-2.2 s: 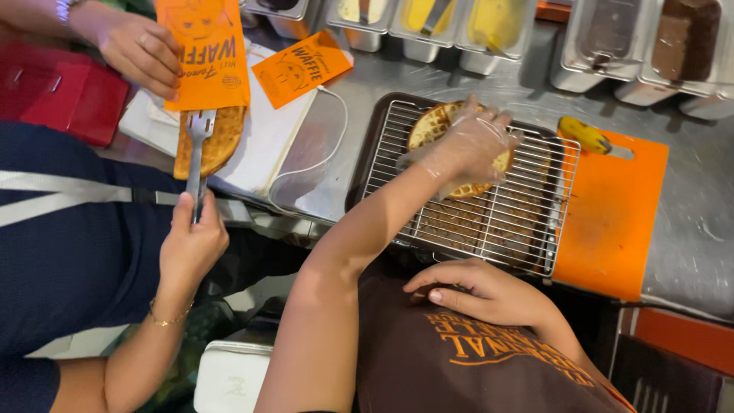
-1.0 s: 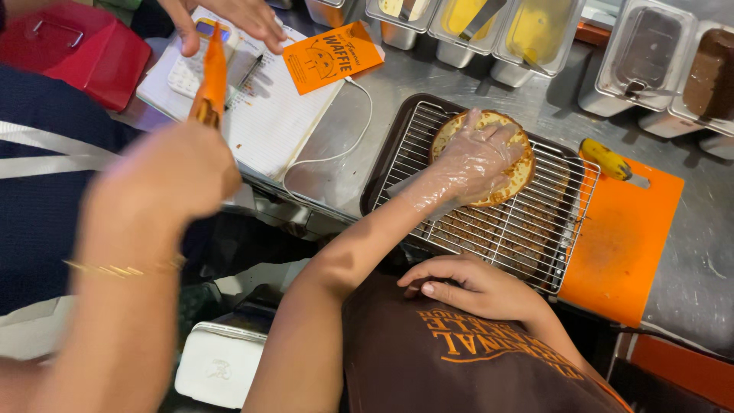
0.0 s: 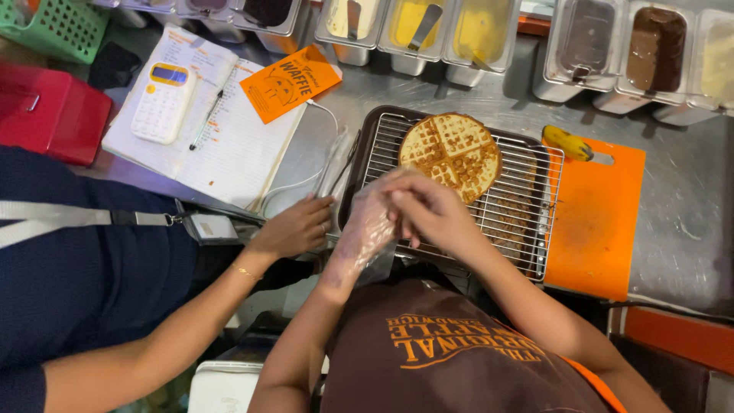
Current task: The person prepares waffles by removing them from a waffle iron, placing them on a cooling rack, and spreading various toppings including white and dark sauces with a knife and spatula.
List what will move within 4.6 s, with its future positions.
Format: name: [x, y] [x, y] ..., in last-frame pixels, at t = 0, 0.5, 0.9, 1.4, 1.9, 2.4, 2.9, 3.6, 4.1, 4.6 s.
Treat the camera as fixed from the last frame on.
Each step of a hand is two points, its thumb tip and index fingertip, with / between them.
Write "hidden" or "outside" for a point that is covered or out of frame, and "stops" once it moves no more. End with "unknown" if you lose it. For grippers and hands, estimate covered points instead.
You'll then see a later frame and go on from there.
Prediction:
round waffle: [450, 158] [450, 158] [450, 158] [450, 158] [450, 158] [451, 179] [490, 182] [431, 209] [449, 200] [410, 176]
metal tongs: [335, 166] [351, 148] [495, 162] [548, 199] [549, 223] [538, 227] [526, 203] [492, 230] [470, 207] [508, 232]
left hand: [402, 189]/[416, 185] [355, 161]/[351, 162] [477, 185]/[475, 189] [502, 159]/[488, 120] [502, 154]/[493, 113] [484, 148]/[479, 143] [453, 114]/[486, 128] [448, 144]/[452, 148] [436, 166]/[464, 170] [376, 172]/[412, 160]
right hand: [403, 200]/[390, 201] [391, 219]/[380, 219] [454, 221]/[482, 179] [550, 235]/[560, 219] [551, 253]/[560, 235] [541, 259]/[546, 237] [530, 233]/[528, 226] [500, 247]/[492, 234] [475, 236]/[491, 223] [518, 238]/[514, 223]

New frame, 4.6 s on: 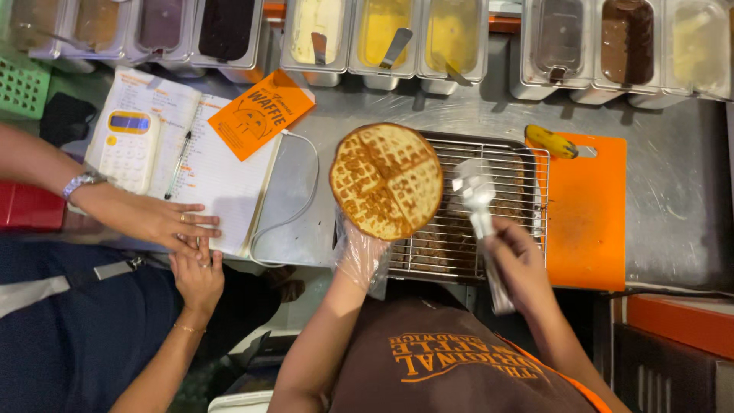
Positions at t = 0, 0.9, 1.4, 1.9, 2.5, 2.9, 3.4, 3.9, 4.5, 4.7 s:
round waffle: [387, 180] [413, 202] [343, 206] [321, 203] [326, 208] [323, 209] [317, 191] [389, 205] [406, 202] [406, 202]
metal tongs: [484, 232] [533, 219] [543, 223] [552, 226] stops
metal cream spreading knife: [319, 48] [319, 48] [319, 48] [313, 28] [307, 5] [324, 42] outside [470, 204] [484, 209] [458, 221]
left hand: [348, 184]/[383, 167] [386, 188]/[421, 184] [311, 195]/[341, 176] [222, 236]/[217, 213] [158, 259]/[171, 238] [158, 259]/[172, 237] [252, 186]/[299, 172] [365, 153]/[378, 157] [406, 170]/[406, 140] [406, 170]/[408, 142]
right hand: [495, 236]/[490, 221] [529, 245]/[545, 227] [525, 172]/[563, 144] [322, 49]/[327, 47] [340, 2]/[340, 0] [342, 33]/[343, 34] [397, 9]/[400, 20] [490, 238]/[485, 217] [502, 245]/[499, 224] [483, 251]/[477, 229]

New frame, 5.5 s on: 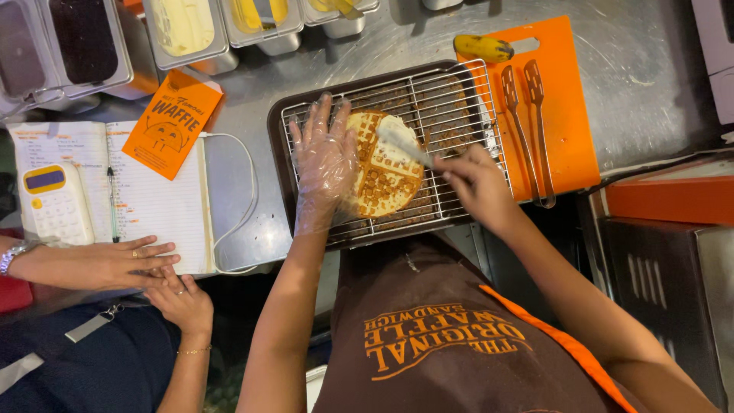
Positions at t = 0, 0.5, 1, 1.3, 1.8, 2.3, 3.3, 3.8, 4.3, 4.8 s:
metal cream spreading knife: [417, 154] [454, 186] [436, 172] [450, 176] [162, 16] [165, 28] outside [419, 180] [424, 166] [413, 192]
left hand: [353, 133]/[345, 102] [353, 134]/[346, 102] [352, 133]/[344, 104] [345, 136]/[338, 105] [153, 95]/[158, 88] [150, 76]/[156, 81] [151, 85]/[155, 83] [353, 140]/[345, 109] [360, 142]/[354, 106] [360, 142]/[355, 108]
right hand: [447, 179]/[438, 163] [488, 211]/[469, 186] [475, 214]/[463, 188] [488, 212]/[470, 189] [232, 43]/[213, 30] [192, 20]/[199, 18] outside [456, 203]/[440, 184] [455, 202]/[442, 181] [450, 216]/[437, 197]

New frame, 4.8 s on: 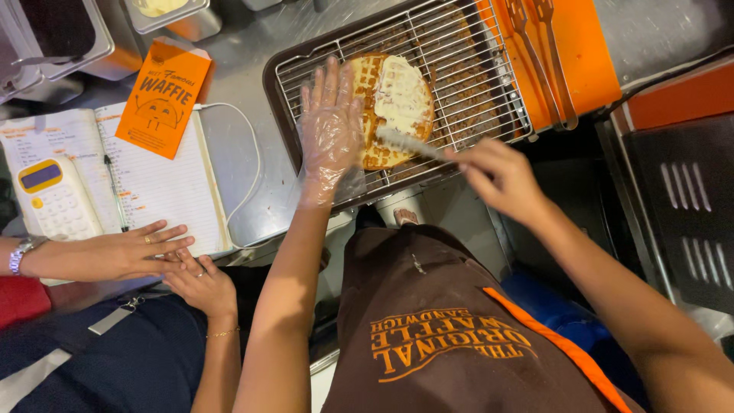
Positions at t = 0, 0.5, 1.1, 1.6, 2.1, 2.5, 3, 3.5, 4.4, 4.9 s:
metal cream spreading knife: [420, 147] [413, 173] [428, 177] [439, 165] [471, 163] [454, 143] [418, 122] [418, 156] [444, 117] [444, 92]
right hand: [462, 168]/[447, 149] [465, 200]/[437, 176] [481, 203]/[455, 180] [482, 198]/[463, 171] [501, 193]/[489, 167] [495, 189]/[476, 158] [457, 159]/[438, 134] [456, 187]/[441, 166] [477, 161]/[464, 130] [483, 138]/[466, 107]

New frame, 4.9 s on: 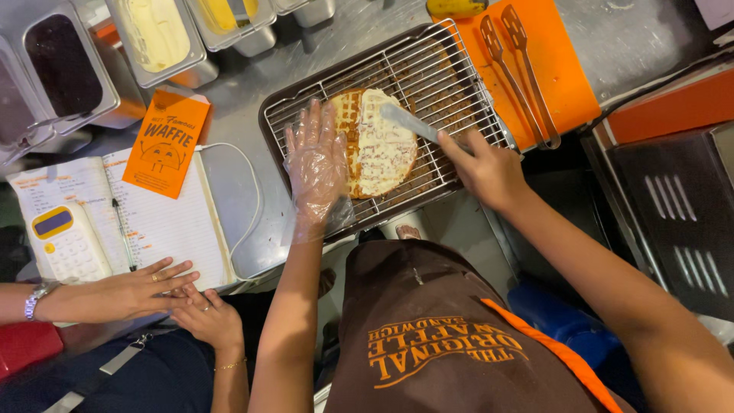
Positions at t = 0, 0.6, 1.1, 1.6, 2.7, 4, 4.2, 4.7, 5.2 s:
round waffle: [365, 143] [365, 143] [365, 143] [365, 143] [365, 143] [355, 140] [344, 134] [353, 116] [344, 132]
metal tongs: [521, 79] [521, 79] [521, 79] [521, 79] [521, 79] [516, 42] [452, 56] [423, 97] [434, 142]
metal cream spreading knife: [419, 126] [413, 197] [402, 112] [406, 189] [178, 51] [149, 79] stops
left hand: [340, 139]/[328, 104] [337, 141]/[326, 105] [335, 143]/[324, 107] [335, 142]/[323, 107] [314, 155]/[290, 124] [327, 129]/[313, 104] [332, 92]/[343, 77] [269, 61]/[313, 68] [314, 151]/[329, 127]
right hand: [460, 165]/[439, 139] [457, 216]/[438, 192] [447, 135]/[423, 116] [457, 202]/[429, 179] [214, 50]/[210, 38] [538, 70]/[543, 48] [490, 68]/[483, 36] [456, 98]/[454, 89] [468, 161]/[463, 150]

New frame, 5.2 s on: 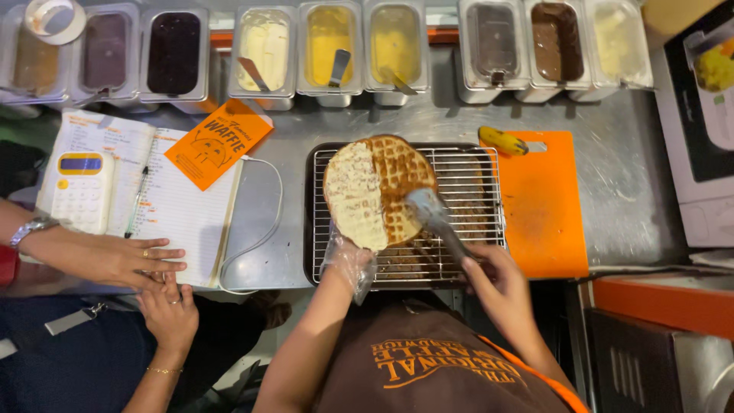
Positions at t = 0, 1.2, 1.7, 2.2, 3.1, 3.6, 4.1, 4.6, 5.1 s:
round waffle: [380, 192] [164, 191] [150, 192] [135, 165] [220, 167] [344, 196] [357, 189] stops
metal tongs: [447, 235] hidden hidden hidden [525, 179] stops
jam-coated spreading knife: hidden hidden [161, 64] [161, 61] [202, 101] [409, 205] [403, 206] [408, 202] [406, 197]
left hand: [346, 193]/[367, 182] [112, 209]/[134, 181] [106, 198]/[132, 171] [104, 194]/[130, 167] [157, 186]/[200, 170] [307, 143]/[339, 165] [348, 224]/[350, 212] [354, 243]/[355, 227] [355, 241]/[358, 226]
right hand: [472, 264]/[471, 253] [164, 69]/[169, 71] [166, 51]/[168, 49] [180, 38]/[185, 44] [265, 109]/[248, 98] [436, 239]/[436, 225] [427, 237]/[427, 225] [432, 233]/[432, 221] [431, 231]/[429, 221]

